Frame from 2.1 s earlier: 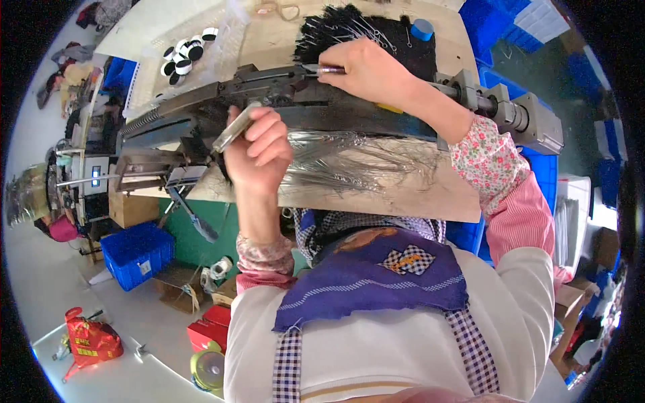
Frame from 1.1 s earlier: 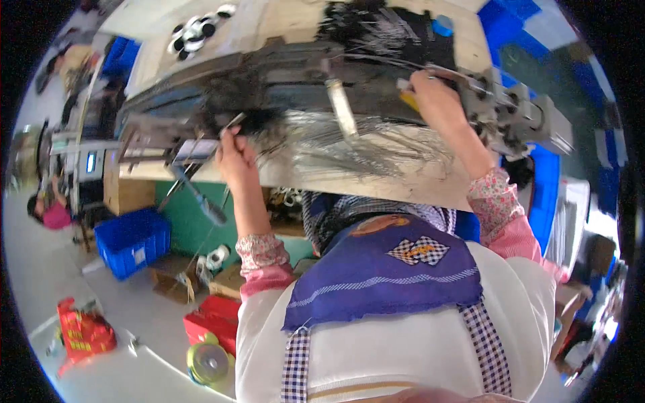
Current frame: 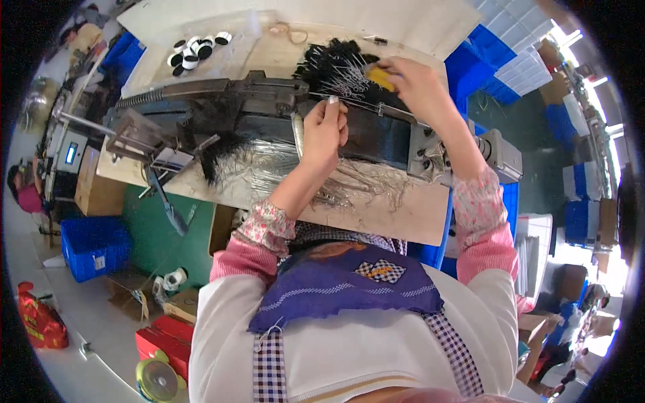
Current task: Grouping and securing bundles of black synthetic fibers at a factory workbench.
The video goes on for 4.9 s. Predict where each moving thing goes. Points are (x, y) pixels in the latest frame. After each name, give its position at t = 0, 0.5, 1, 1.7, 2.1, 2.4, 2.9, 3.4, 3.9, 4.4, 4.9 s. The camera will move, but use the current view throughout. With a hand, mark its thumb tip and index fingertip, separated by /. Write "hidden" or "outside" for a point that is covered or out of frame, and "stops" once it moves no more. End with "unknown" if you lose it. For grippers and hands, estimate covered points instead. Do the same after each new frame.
silver clamp lever handle: (298, 133) (298, 133) (298, 133) (298, 133) (298, 133) (298, 133) (298, 133) (298, 133) (298, 133) (298, 133) (292, 112)
flat metal comb plate: (371, 69) (355, 71) (349, 80) (339, 93) (334, 90) (337, 73) (371, 146) (390, 198) (443, 142) (385, 102) (358, 118)
small yellow fiber holder: (381, 78) (345, 99) (325, 94) (330, 96) (329, 99) (327, 96) (324, 94) (376, 128) stops
blue-handled cutter lever: (175, 220) (175, 220) (175, 220) (175, 220) (175, 220) (175, 220) (175, 220) (175, 220) (140, 233) (177, 217) (177, 217)
thin metal brush wire: hidden hidden hidden hidden hidden hidden hidden hidden (397, 152) (298, 123) (334, 118)
left hand: (342, 99)/(350, 112) (327, 94)/(349, 106) (289, 93)/(340, 88) (290, 92)/(337, 94) (291, 87)/(340, 91) (283, 92)/(331, 94) (297, 83)/(325, 90) (339, 149)/(358, 140) (152, 223)/(124, 221) (296, 162)/(303, 163) (274, 109)/(281, 116)
right hand: (382, 74)/(374, 62) (348, 91)/(341, 88) (351, 100)/(340, 90) (359, 97)/(349, 90) (350, 94)/(340, 87) (348, 88)/(347, 76) (346, 112)/(344, 95) (390, 203)/(390, 191) (419, 138)/(418, 134) (370, 108)/(366, 103) (377, 121)/(368, 110)

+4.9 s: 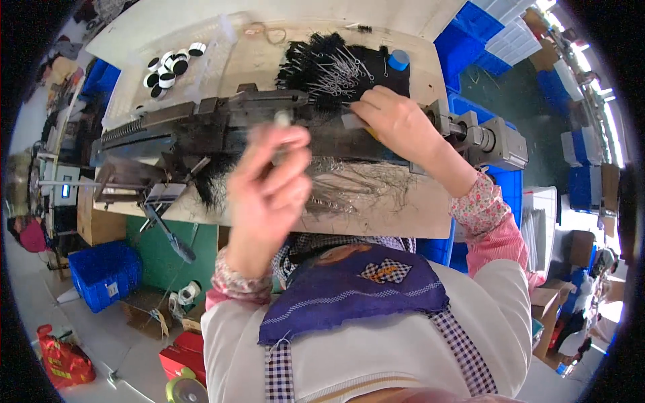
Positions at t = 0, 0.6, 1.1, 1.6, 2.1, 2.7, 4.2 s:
silver clamp lever handle: (281, 129) (228, 147) (228, 147) (255, 142) (300, 153) stops
flat metal comb plate: (353, 121) (371, 111) (314, 94) (312, 104) (368, 128) hidden (333, 90)
small yellow fiber holder: (372, 132) (372, 132) (372, 132) hidden hidden hidden (322, 104)
thin metal brush wire: (328, 126) (365, 113) (299, 95) (295, 101) (346, 107) stops
small tuft of black fibers: hidden hidden hidden hidden (181, 162) (386, 117) (327, 105)
left hand: (261, 133)/(269, 141) (364, 120)/(357, 125) (272, 147)/(294, 148) (265, 129)/(293, 130) (192, 174)/(211, 174) (371, 125)/(375, 141) (276, 110)/(328, 98)
right hand: (374, 121)/(363, 110) (375, 109)/(373, 97) (307, 101)/(308, 89) (309, 109)/(309, 102) (377, 135)/(372, 116) (367, 158)/(371, 151) (350, 97)/(339, 87)

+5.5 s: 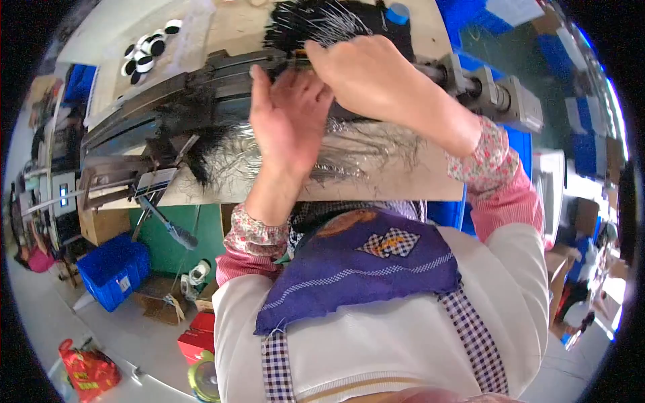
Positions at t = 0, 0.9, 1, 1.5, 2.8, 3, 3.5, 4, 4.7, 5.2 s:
flat metal comb plate: hidden (437, 135) (455, 113) (408, 93) (340, 71) (325, 58) (299, 61) (355, 72) (348, 48) (341, 25)
small yellow fiber holder: (300, 58) (357, 89) (357, 89) (357, 89) (357, 89) (357, 89) (357, 89) (358, 85) (426, 69) (333, 60)
blue-handled cutter lever: (182, 237) (156, 240) (148, 258) (183, 235) stops
thin metal brush wire: hidden (378, 149) (395, 135) (353, 131) (325, 66) (293, 61) (275, 62) (334, 60) stops
small tuft of black fibers: hidden hidden hidden hidden hidden hidden hidden (184, 145) (316, 63) (317, 50)
left hand: (256, 66)/(304, 69) (171, 233)/(142, 236) (154, 253)/(131, 260) (359, 164)/(358, 161) (310, 77)/(317, 71) (258, 105)/(255, 85) (307, 111)/(295, 109) (184, 149)/(199, 147) (323, 66)/(337, 79) (317, 59)/(336, 73)
right hand: (333, 73)/(324, 55) (416, 138)/(416, 122) (431, 111)/(432, 103) (375, 96)/(366, 92) (346, 72)/(343, 63) (315, 63)/(308, 53) (302, 62)/(299, 55) (368, 76)/(368, 68) (437, 61)/(429, 49) (336, 47)/(321, 40)

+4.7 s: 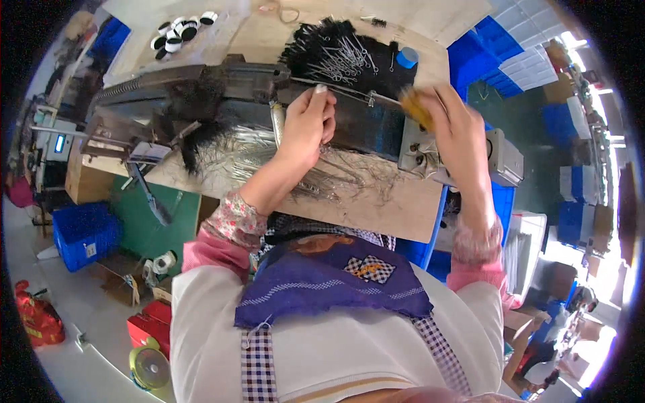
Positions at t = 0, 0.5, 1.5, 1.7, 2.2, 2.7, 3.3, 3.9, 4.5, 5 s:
flat metal comb plate: (355, 78) (353, 56) (314, 73) (318, 75) (325, 63) (337, 133) (345, 188) (473, 163) (359, 95) (348, 58)
small yellow fiber holder: (416, 109) (338, 86) (314, 83) (313, 81) (313, 80) (319, 90) (361, 114) stops
thin metal brush wire: hidden hidden hidden hidden hidden hidden hidden (424, 158) (294, 111) hidden
left hand: (327, 88)/(335, 103) (323, 81)/(336, 98) (268, 81)/(323, 78) (266, 76)/(324, 78) (266, 77)/(315, 79) (290, 81)/(312, 82) (207, 177)/(182, 150) (273, 183)/(233, 126) (314, 134)/(324, 150) (254, 165)/(274, 144)
right hand: (427, 103)/(423, 91) (343, 75)/(333, 65) (337, 76)/(329, 66) (341, 80)/(334, 73) (345, 82)/(343, 63) (353, 120)/(350, 95) (353, 196)/(350, 185) (442, 153)/(443, 144) (372, 100)/(361, 86) (373, 74)/(365, 64)

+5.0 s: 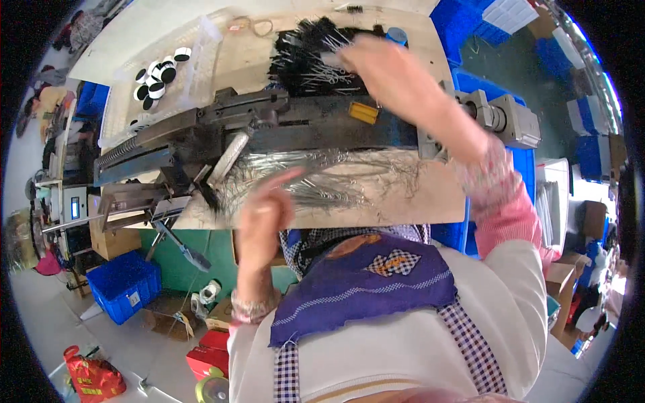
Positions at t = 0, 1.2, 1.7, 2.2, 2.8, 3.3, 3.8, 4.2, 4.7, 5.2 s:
silver clamp lever handle: (230, 157) (227, 154) (228, 148) (288, 150) stops
flat metal comb plate: (334, 59) (307, 97) (301, 87) (301, 96) hidden hidden (338, 72) (331, 78) (322, 87) (317, 87)
small yellow fiber holder: (364, 112) (364, 112) (364, 112) (369, 127) (374, 142) (418, 172) (316, 92) (319, 92) (312, 96) (311, 94)
thin metal brush wire: hidden (288, 100) (281, 88) (313, 89) (354, 94) stops
small tuft of black fibers: hidden hidden hidden hidden (189, 179) (325, 90) (316, 90) (319, 94) (315, 98) (312, 96)
left hand: (275, 202)/(287, 172) (215, 126)/(237, 130) (210, 127)/(234, 131) (316, 152)/(308, 149) (200, 184)/(209, 185) (335, 96)/(346, 112) (322, 98)/(337, 107) (286, 92)/(340, 79) (270, 110)/(326, 90) (271, 101)/(325, 86)
right hand: (365, 69)/(353, 61) (303, 107)/(299, 97) (297, 96)/(295, 92) (315, 95)/(306, 84) (377, 137)/(382, 128) (421, 159)/(418, 152) (334, 88)/(326, 85) (334, 67)/(321, 55) (341, 82)/(332, 79) (342, 87)/(329, 82)

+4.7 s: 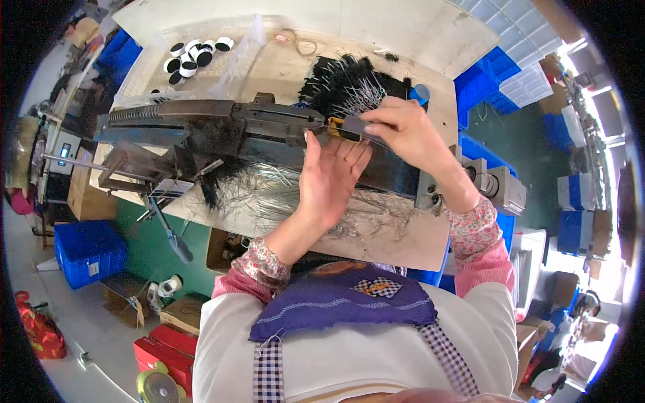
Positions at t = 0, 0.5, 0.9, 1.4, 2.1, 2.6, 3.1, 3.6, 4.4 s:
flat metal comb plate: (354, 125) (350, 123) (355, 118) (350, 120) (370, 177) (378, 206) (401, 220) (394, 225) (373, 141)
small yellow fiber holder: (343, 130) (343, 128) (344, 129) (342, 129) (337, 125) (378, 160) (386, 163) stops
blue-handled cutter lever: (179, 248) (179, 248) (179, 248) (179, 248) (179, 248) (179, 248) (136, 257) (185, 245) (185, 245)
thin metal brush wire: (378, 138) (378, 138) (378, 138) (378, 138) (378, 138) (378, 138) (378, 138) (378, 138) (356, 134)
left hand: (305, 131)/(355, 128) (308, 123)/(355, 124) (300, 124)/(345, 122) (303, 121)/(347, 121) (302, 123)/(341, 125) (360, 170)/(367, 167) (143, 254)/(124, 253) (264, 205)/(245, 177) (333, 197)/(343, 202)
right hand: (372, 125)/(365, 120) (372, 130)/(362, 122) (369, 121)/(364, 113) (365, 122)/(358, 113) (357, 139)/(360, 130) (386, 213)/(387, 202) (391, 222)/(396, 209) (389, 229)/(394, 221) (388, 146)/(381, 133)

